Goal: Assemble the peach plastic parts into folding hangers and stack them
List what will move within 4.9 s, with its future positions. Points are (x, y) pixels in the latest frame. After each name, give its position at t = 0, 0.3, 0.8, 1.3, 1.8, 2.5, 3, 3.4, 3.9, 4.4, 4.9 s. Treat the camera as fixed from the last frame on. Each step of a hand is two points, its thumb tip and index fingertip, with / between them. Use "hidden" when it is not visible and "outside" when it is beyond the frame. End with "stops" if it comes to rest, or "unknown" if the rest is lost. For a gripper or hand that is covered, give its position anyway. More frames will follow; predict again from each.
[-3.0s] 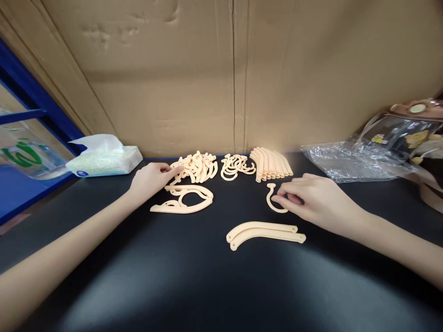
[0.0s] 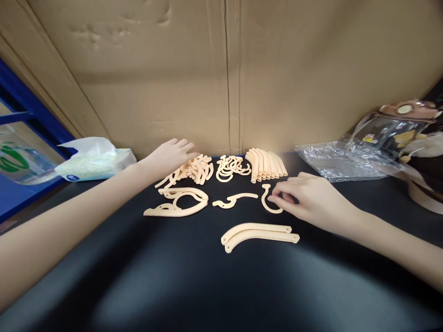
peach plastic hanger hook: (264, 201) (264, 201) (264, 201) (264, 201) (264, 201) (264, 201) (264, 201) (264, 201) (263, 203) (267, 206) (269, 185)
long curved peach hanger arm: (261, 234) (261, 234) (261, 234) (261, 234) (261, 234) (261, 234) (261, 234) (261, 234) (261, 234) (261, 234) (266, 242)
left hand: (186, 156)/(197, 159) (189, 155)/(190, 161) (185, 154)/(184, 159) (211, 197)/(209, 203) (213, 208)/(213, 209) (213, 212)/(226, 207) (215, 214)/(228, 205) (218, 214)/(228, 205) (232, 240)/(232, 233) (239, 253)/(229, 242) (237, 250)/(234, 248)
right hand: (273, 194)/(284, 205) (275, 194)/(287, 205) (276, 194)/(283, 204) (275, 195)/(285, 205) (272, 198)/(279, 206) (258, 219)/(249, 198) (257, 222)/(247, 198) (267, 200)/(256, 193) (276, 191)/(263, 190) (275, 194)/(271, 197) (262, 199)/(266, 206)

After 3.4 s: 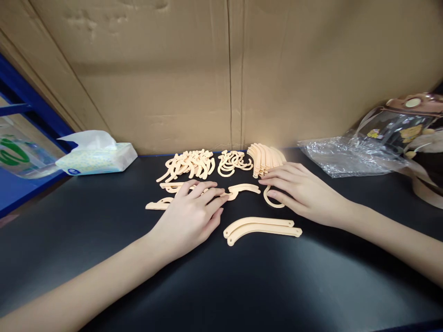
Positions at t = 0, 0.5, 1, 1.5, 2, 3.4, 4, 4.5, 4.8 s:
peach plastic hanger hook: (266, 196) (266, 197) (270, 200) (273, 178) (279, 178) (267, 180) (263, 184) stops
long curved peach hanger arm: (264, 228) (264, 228) (264, 228) (269, 235) (251, 233) (226, 214) (228, 217) stops
left hand: (221, 207)/(231, 199) (235, 233)/(236, 226) (242, 245)/(233, 234) (240, 242)/(237, 240) (231, 207)/(229, 207) (239, 217)/(241, 226) (242, 218)/(247, 208) stops
right hand: (270, 193)/(259, 187) (279, 185)/(265, 184) (279, 187)/(274, 191) (265, 192)/(270, 200) (263, 198)/(265, 198) (260, 194)/(258, 181) (259, 195)/(258, 184) stops

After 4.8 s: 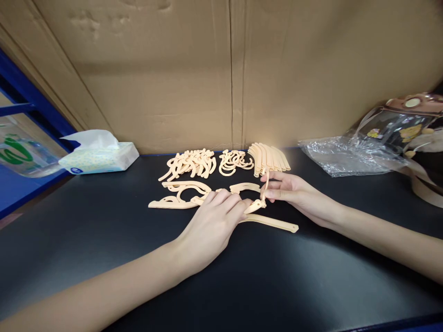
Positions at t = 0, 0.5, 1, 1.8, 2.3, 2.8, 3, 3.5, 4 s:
peach plastic hanger hook: (267, 180) (275, 179) (277, 174) (272, 177) stops
left hand: (245, 212)/(249, 208) (255, 220)/(263, 210) (247, 207)/(246, 209) (248, 210)/(248, 213) (249, 210)/(250, 211) (247, 210)/(248, 212) stops
right hand: (263, 194)/(261, 183) (262, 192)/(263, 188) (270, 184)/(270, 182) (267, 186)/(260, 176) (266, 188)/(263, 180) (265, 190)/(264, 179) (264, 190)/(263, 171) stops

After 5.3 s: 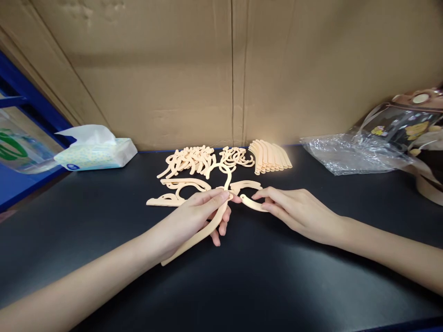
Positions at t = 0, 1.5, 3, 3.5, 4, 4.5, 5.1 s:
peach plastic hanger hook: (229, 173) (242, 185) (247, 185) (248, 187) (242, 185) (259, 187) (253, 186)
long curved peach hanger arm: (201, 234) (203, 244) (213, 238) (208, 241) (216, 248) (227, 246) (220, 248)
long curved peach hanger arm: (270, 208) (267, 218) (271, 220) (271, 223) (277, 216) (283, 217) (280, 219)
left hand: (234, 192)/(241, 204) (243, 209)/(243, 213) (246, 207)/(243, 230) (244, 211)/(233, 229) (253, 211)/(254, 221) (252, 217)/(256, 237) (257, 216)/(258, 230)
right hand: (265, 205)/(257, 203) (262, 222)/(255, 213) (264, 228)/(253, 213) (265, 227)/(257, 218) (255, 222)/(261, 219) (258, 225)/(268, 229) (257, 226)/(264, 224)

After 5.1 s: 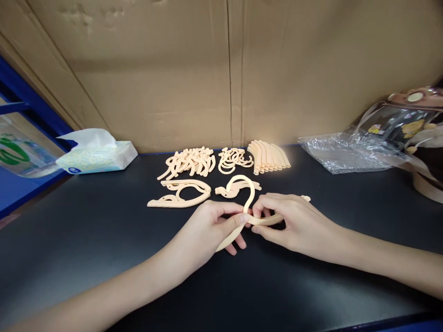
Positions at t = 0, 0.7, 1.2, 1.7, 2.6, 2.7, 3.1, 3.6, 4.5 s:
peach plastic hanger hook: (251, 186) (255, 190) (243, 183) (238, 183) (238, 186) (238, 185) (240, 184) (243, 185) hidden
long curved peach hanger arm: (220, 246) (217, 244) (206, 243) (202, 241) (201, 243) (201, 242) (204, 240) (206, 238) (205, 226)
long curved peach hanger arm: (278, 218) (277, 216) (279, 208) (271, 210) (264, 216) (264, 217) (265, 220) (266, 217) (257, 193)
left hand: (256, 215)/(256, 229) (252, 212)/(257, 230) (245, 205)/(245, 214) (240, 202)/(242, 211) (239, 204)/(241, 213) (240, 204)/(241, 213) (242, 207)/(242, 216) (242, 208)/(244, 214) (247, 227)/(228, 234)
right hand: (256, 225)/(262, 223) (254, 227)/(263, 231) (261, 219)/(264, 210) (260, 215)/(252, 211) (261, 218)/(251, 209) (261, 220)/(251, 210) (261, 225)/(252, 214) (264, 223)/(253, 213) (264, 220)/(258, 192)

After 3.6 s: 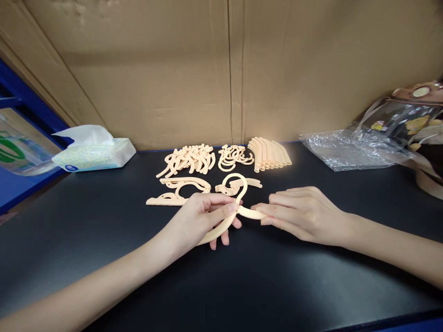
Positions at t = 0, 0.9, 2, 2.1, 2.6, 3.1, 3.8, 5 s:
peach plastic hanger hook: (244, 183) hidden (264, 180) (267, 179) (275, 180) (277, 176) (282, 169) (282, 170)
long curved peach hanger arm: (206, 238) (204, 225) (249, 227) (250, 222) (281, 211) (280, 211) (288, 200) (287, 196)
long curved peach hanger arm: (268, 216) (258, 191) (270, 178) (272, 176) (280, 177) (278, 180) (290, 165) (291, 166)
short notched peach hanger end piece: (238, 184) (238, 184) (238, 184) (238, 184) (244, 186) (243, 186) (238, 212) (237, 219)
left hand: (243, 206)/(245, 213) (248, 226)/(228, 234) (252, 230)/(242, 229) (250, 226)/(243, 224) (246, 223)/(245, 196) (244, 220)/(245, 198) (241, 218)/(245, 218) (232, 221)/(252, 221)
right hand: (266, 222)/(254, 211) (265, 219)/(259, 189) (279, 188)/(273, 193) (281, 187)/(275, 190) (292, 178)/(283, 179) (271, 207)/(273, 201) (272, 205)/(273, 204) (277, 192)/(275, 197)

